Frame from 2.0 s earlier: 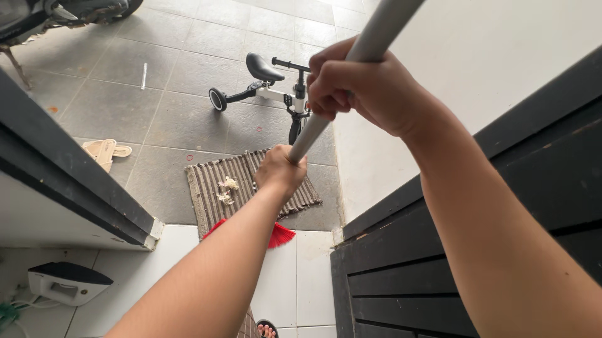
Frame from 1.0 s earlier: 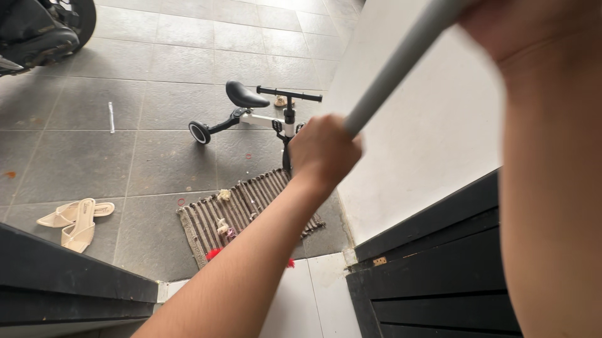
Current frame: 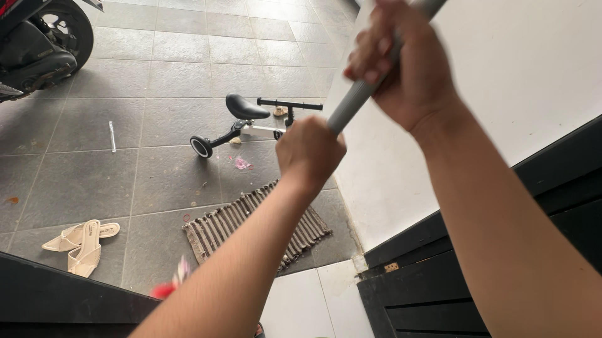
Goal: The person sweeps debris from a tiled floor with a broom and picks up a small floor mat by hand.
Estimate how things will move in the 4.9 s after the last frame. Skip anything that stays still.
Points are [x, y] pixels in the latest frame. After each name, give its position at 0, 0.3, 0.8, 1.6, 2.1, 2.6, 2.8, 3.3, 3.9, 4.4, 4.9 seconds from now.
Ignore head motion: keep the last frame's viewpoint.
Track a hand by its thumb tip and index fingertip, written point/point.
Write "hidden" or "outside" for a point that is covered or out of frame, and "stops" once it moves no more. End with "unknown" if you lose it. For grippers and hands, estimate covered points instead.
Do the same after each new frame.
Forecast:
red broom with gray handle: [325, 133] [296, 150] [335, 99] [309, 100] [307, 93] [321, 68] [317, 78] [295, 86] [294, 73] [237, 18] [243, 39]
white crumpled paper scrap: [182, 270] hidden hidden [211, 186] [220, 181] [220, 181] [220, 181] [220, 181] [220, 181] hidden hidden
left hand: [329, 132]/[326, 147] [306, 146]/[305, 157] [339, 102]/[341, 113] [314, 100]/[317, 112] [309, 95]/[311, 104] [322, 72]/[322, 86] [316, 86]/[314, 96] [294, 93]/[294, 100] [291, 80]/[293, 90] [244, 17]/[245, 28] [251, 42]/[248, 46]
right hand: [376, 10]/[395, 53] [313, 92]/[331, 104] [437, 4]/[445, 61] [346, 28]/[368, 48] [326, 20]/[348, 30] outside/[376, 8] outside/[366, 13] [321, 47]/[338, 50] [321, 14]/[337, 15] outside [277, 65]/[272, 72]

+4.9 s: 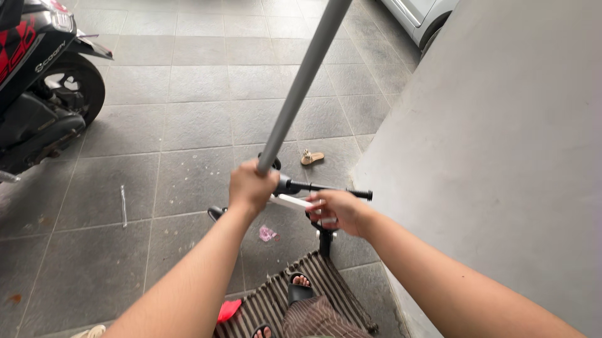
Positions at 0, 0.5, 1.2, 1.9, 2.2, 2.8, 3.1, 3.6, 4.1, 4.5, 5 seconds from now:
red broom with gray handle: [262, 169] [255, 184] [249, 204] [264, 171] [262, 182] [244, 204] [232, 224] [261, 282] outside outside outside
black and white child's tricycle: [295, 202] [295, 202] [299, 205] [315, 214] [331, 233] [332, 265] [338, 318] outside outside outside outside
left hand: [275, 173]/[270, 177] [265, 191]/[260, 196] [260, 208]/[254, 213] [267, 177]/[262, 180] [262, 190]/[256, 192] [238, 210]/[234, 212] [227, 233]/[221, 233] [256, 294]/[250, 286] outside outside outside
right hand: [315, 197]/[307, 204] [325, 197]/[322, 203] [342, 202]/[337, 193] [348, 196]/[338, 188] [366, 218]/[363, 209] [371, 276]/[379, 266] outside outside outside outside outside

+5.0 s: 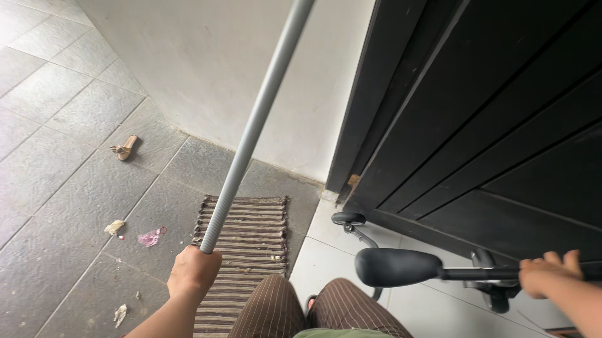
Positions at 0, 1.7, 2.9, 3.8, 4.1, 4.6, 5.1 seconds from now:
red broom with gray handle: [207, 248] [184, 214] [207, 122] [182, 46] [104, 62] outside [66, 31]
black and white child's tricycle: [428, 279] [332, 257] [332, 257] [332, 257] hidden hidden hidden
pink plastic wrapper: [150, 238] [150, 238] [150, 238] [150, 238] [112, 213] outside [36, 181]
cream crumpled paper wad: [115, 227] [115, 227] [115, 227] [115, 227] [115, 227] outside outside
left hand: [212, 256]/[207, 263] [219, 198]/[214, 210] [231, 121]/[231, 131] [192, 40]/[190, 56] [148, 82]/[152, 86] outside [120, 55]/[125, 60]
right hand: [536, 278]/[528, 270] outside outside unknown

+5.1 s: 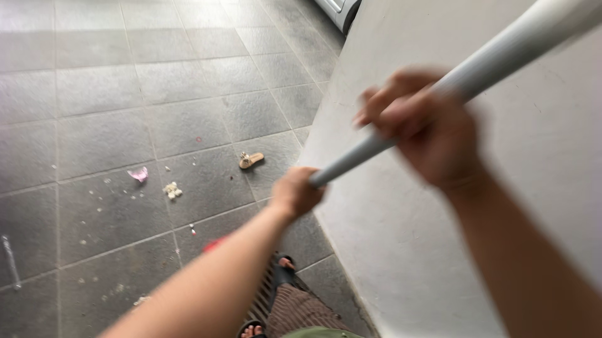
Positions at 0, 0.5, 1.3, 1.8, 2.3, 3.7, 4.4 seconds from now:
red broom with gray handle: [313, 180] [287, 140] [276, 137] [260, 151] [267, 71] [271, 68] [213, 177]
cream crumpled paper wad: [172, 191] [189, 159] [228, 123] stops
left hand: [327, 184]/[325, 185] [291, 152]/[283, 145] [283, 140]/[279, 145] [258, 162]/[252, 164] [261, 76]/[263, 80] [275, 72]/[273, 86] [224, 192]/[217, 196]
right hand: [409, 101]/[415, 133] [310, 130]/[323, 131] [318, 35]/[319, 48] [285, 61]/[297, 65] outside unknown

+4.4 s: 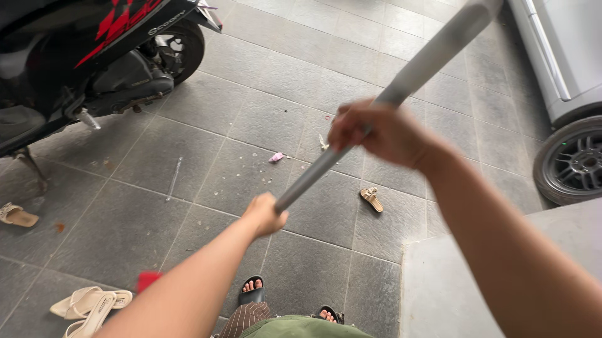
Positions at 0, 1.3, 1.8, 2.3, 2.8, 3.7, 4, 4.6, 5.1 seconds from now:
red broom with gray handle: [278, 207] [326, 186] [346, 112] [345, 108] [301, 124] [352, 15] [247, 91] [245, 35] outside
long clear straw wrapper: [174, 178] [174, 178] [174, 178] [174, 178] [174, 178] [243, 85] [232, 103] [232, 103] [248, 40]
left hand: [285, 216]/[278, 214] [326, 196]/[322, 194] [353, 124]/[350, 126] [345, 117]/[341, 125] [297, 143]/[293, 144] [347, 35]/[343, 46] [249, 112]/[242, 114] [260, 65]/[260, 71] [278, 0]/[278, 15]
right hand: [337, 126]/[349, 136] [428, 91]/[452, 107] [397, 99]/[403, 104] outside/[541, 28] [367, 49]/[365, 59] outside [329, 3]/[326, 15] outside outside

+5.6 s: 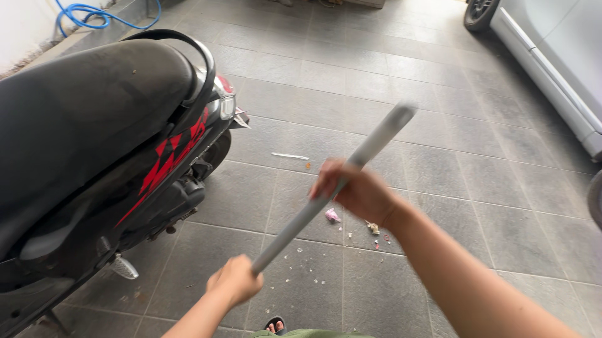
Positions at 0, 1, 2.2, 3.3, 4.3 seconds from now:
red broom with gray handle: [255, 269] [350, 102] [329, 54] [369, 148] [357, 50]
pink plastic wrapper: [332, 216] [332, 216] [332, 216] hidden [324, 63]
cream crumpled paper wad: [373, 228] [373, 228] [373, 228] [373, 228] [331, 44]
left hand: [260, 273]/[253, 272] [348, 118]/[344, 122] [340, 78]/[332, 83] [381, 84]/[376, 88] outside/[387, 1]
right hand: [325, 165]/[330, 179] [413, 40]/[410, 50] outside [369, 172]/[376, 173] [352, 72]/[353, 77]

